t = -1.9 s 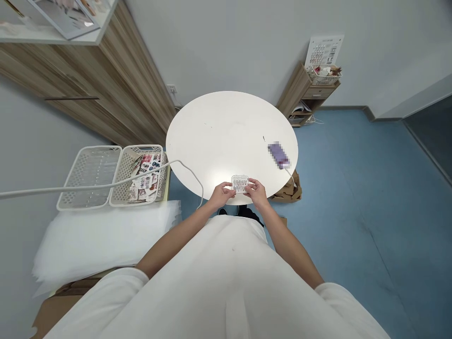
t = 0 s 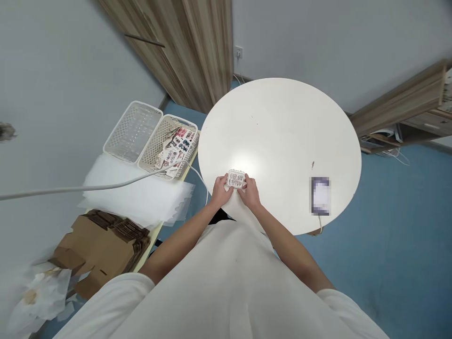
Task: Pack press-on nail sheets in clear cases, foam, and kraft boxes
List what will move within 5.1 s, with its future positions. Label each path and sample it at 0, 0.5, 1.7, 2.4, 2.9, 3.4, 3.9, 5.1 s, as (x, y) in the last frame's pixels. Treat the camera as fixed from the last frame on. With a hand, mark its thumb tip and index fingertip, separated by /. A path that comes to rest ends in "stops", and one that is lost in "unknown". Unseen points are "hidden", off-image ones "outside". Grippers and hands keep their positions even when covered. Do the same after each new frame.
clear case with press-on nails: (236, 179) (210, 154) (209, 150) stops
white foam sheet: hidden hidden hidden (121, 194) (120, 193) (119, 192) (118, 196) (251, 181)
left hand: (232, 187)/(229, 174) (206, 165)/(205, 153) (200, 192)/(196, 182) (147, 206)/(146, 202) (149, 199)/(154, 197) (142, 205)/(146, 206) (129, 208)/(136, 207) (235, 186)/(230, 175)
right hand: (239, 190)/(244, 173) (214, 164)/(219, 150) (213, 181)/(217, 166) (160, 205)/(159, 195) (158, 209)/(155, 194) (142, 204)/(146, 191) (142, 191)/(137, 185) (266, 199)/(274, 186)

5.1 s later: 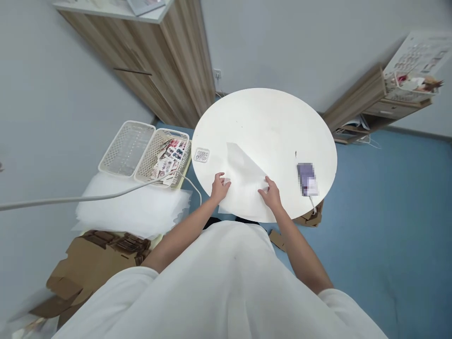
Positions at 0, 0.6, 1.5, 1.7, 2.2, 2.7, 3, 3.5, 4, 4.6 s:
clear case with press-on nails: (202, 154) (202, 154) (202, 154) (202, 154) (202, 154) (202, 157) (204, 158) (246, 178) (258, 188) (257, 188)
white foam sheet: (244, 177) (254, 180) stops
left hand: (230, 184)/(224, 176) (238, 183)/(234, 172) (243, 191)/(243, 179) (243, 191)/(242, 179) (241, 190)/(240, 177) (199, 163)/(194, 155) (201, 166)/(199, 158) (238, 185)/(240, 175) (248, 197)/(251, 187) (246, 206)/(248, 199)
right hand: (260, 191)/(265, 178) (270, 191)/(274, 181) (263, 194)/(264, 185) (263, 194)/(265, 185) (261, 192)/(265, 182) (209, 169)/(213, 161) (205, 171)/(210, 160) (251, 190)/(252, 178) (263, 200)/(260, 188) (256, 205)/(255, 203)

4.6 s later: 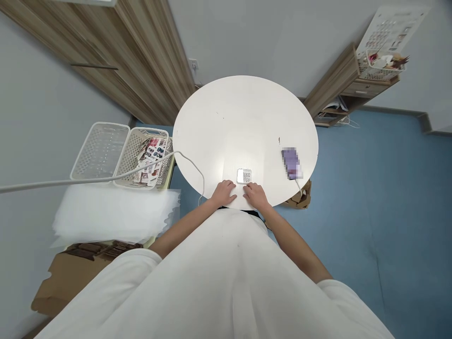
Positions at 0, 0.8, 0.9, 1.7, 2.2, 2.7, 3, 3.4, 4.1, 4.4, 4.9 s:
left hand: (236, 195)/(237, 188) (231, 184)/(232, 186) (231, 181)/(232, 183) (234, 178)/(240, 180) (238, 186)/(241, 181) (241, 177)/(240, 177) (237, 174)/(238, 170) (232, 174)/(229, 179) (237, 177)/(236, 167) (237, 188)/(241, 177) (235, 174)/(236, 171)
right hand: (246, 194)/(244, 192) (255, 187)/(254, 191) (255, 184)/(255, 189) (253, 182)/(248, 182) (243, 187)/(244, 182) (247, 179)/(249, 180) (248, 175)/(249, 173) (251, 173)/(248, 176) (251, 177)/(252, 171) (244, 189)/(245, 181) (248, 177)/(248, 174)

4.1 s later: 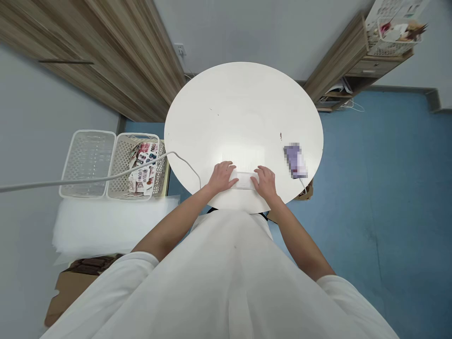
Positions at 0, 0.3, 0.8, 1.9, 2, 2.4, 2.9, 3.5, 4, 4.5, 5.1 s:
white foam sheet: (243, 176) (242, 177) (242, 175) (242, 173) (242, 174) (240, 180) (236, 180) (232, 181) (239, 179) stops
left hand: (238, 180)/(236, 169) (239, 191)/(242, 179) (236, 177)/(236, 173) (242, 184)/(243, 171) (241, 186)/(244, 174) (240, 191)/(245, 179) (236, 200)/(244, 188) (226, 184)/(213, 179) (239, 190)/(240, 188) (237, 188)/(240, 188) (236, 191)/(242, 183)
right hand: (252, 179)/(253, 172) (246, 192)/(246, 182) (250, 179)/(249, 176) (252, 177)/(259, 168) (252, 179)/(255, 175) (249, 182)/(249, 182) (250, 186)/(250, 177) (240, 192)/(242, 179) (241, 191)/(241, 179) (238, 191)/(241, 179) (239, 196)/(238, 180)

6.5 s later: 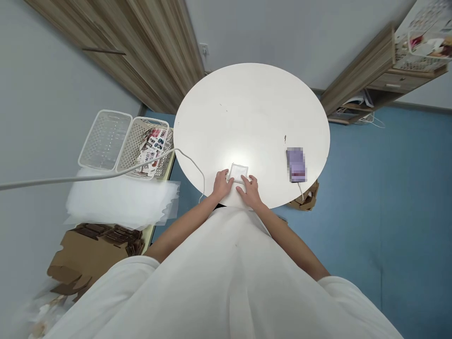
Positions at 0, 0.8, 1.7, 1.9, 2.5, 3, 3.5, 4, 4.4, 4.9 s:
white foam sheet: (239, 173) (200, 150) (186, 135) stops
flat kraft box blank: (86, 259) (86, 259) (86, 259) (86, 259) (86, 259) (86, 259) (82, 271) (67, 277) (60, 278) (63, 269)
left hand: (232, 178)/(229, 171) (196, 160)/(195, 153) (185, 152)/(176, 141) (186, 158)/(178, 148) (154, 202)/(154, 196) (117, 260)/(113, 257) (124, 273)/(120, 269) (102, 282)/(114, 273) (95, 285)/(106, 274) (96, 284)/(84, 287)
right hand: (238, 188)/(242, 177) (202, 160)/(206, 155) (187, 155)/(191, 142) (188, 159)/(195, 144) (170, 195)/(167, 189) (123, 250)/(118, 245) (110, 257)/(109, 250) (89, 270)/(88, 235) (83, 277)/(85, 250) (70, 280)/(74, 250)

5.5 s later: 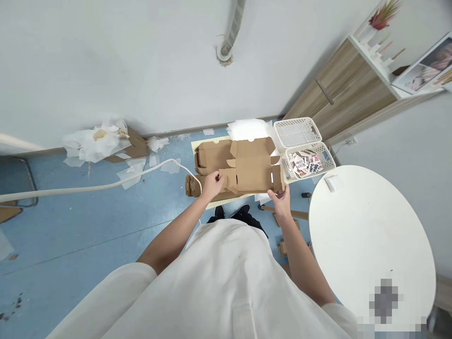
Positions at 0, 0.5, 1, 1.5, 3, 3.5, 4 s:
flat kraft box blank: (253, 168) (292, 183) (348, 235) (345, 243) (347, 241) (344, 241) (340, 239)
left hand: (224, 178)/(222, 182) (269, 186)/(264, 190) (333, 220)/(334, 219) (331, 221)/(334, 214) (332, 246)/(344, 241) (333, 246)/(350, 239) (323, 239)/(343, 237)
right hand: (270, 191)/(278, 181) (311, 213)/(313, 203) (366, 275)/(354, 270) (347, 280)/(356, 280) (370, 261)/(368, 264) (369, 263)/(360, 261) (328, 256)/(348, 247)

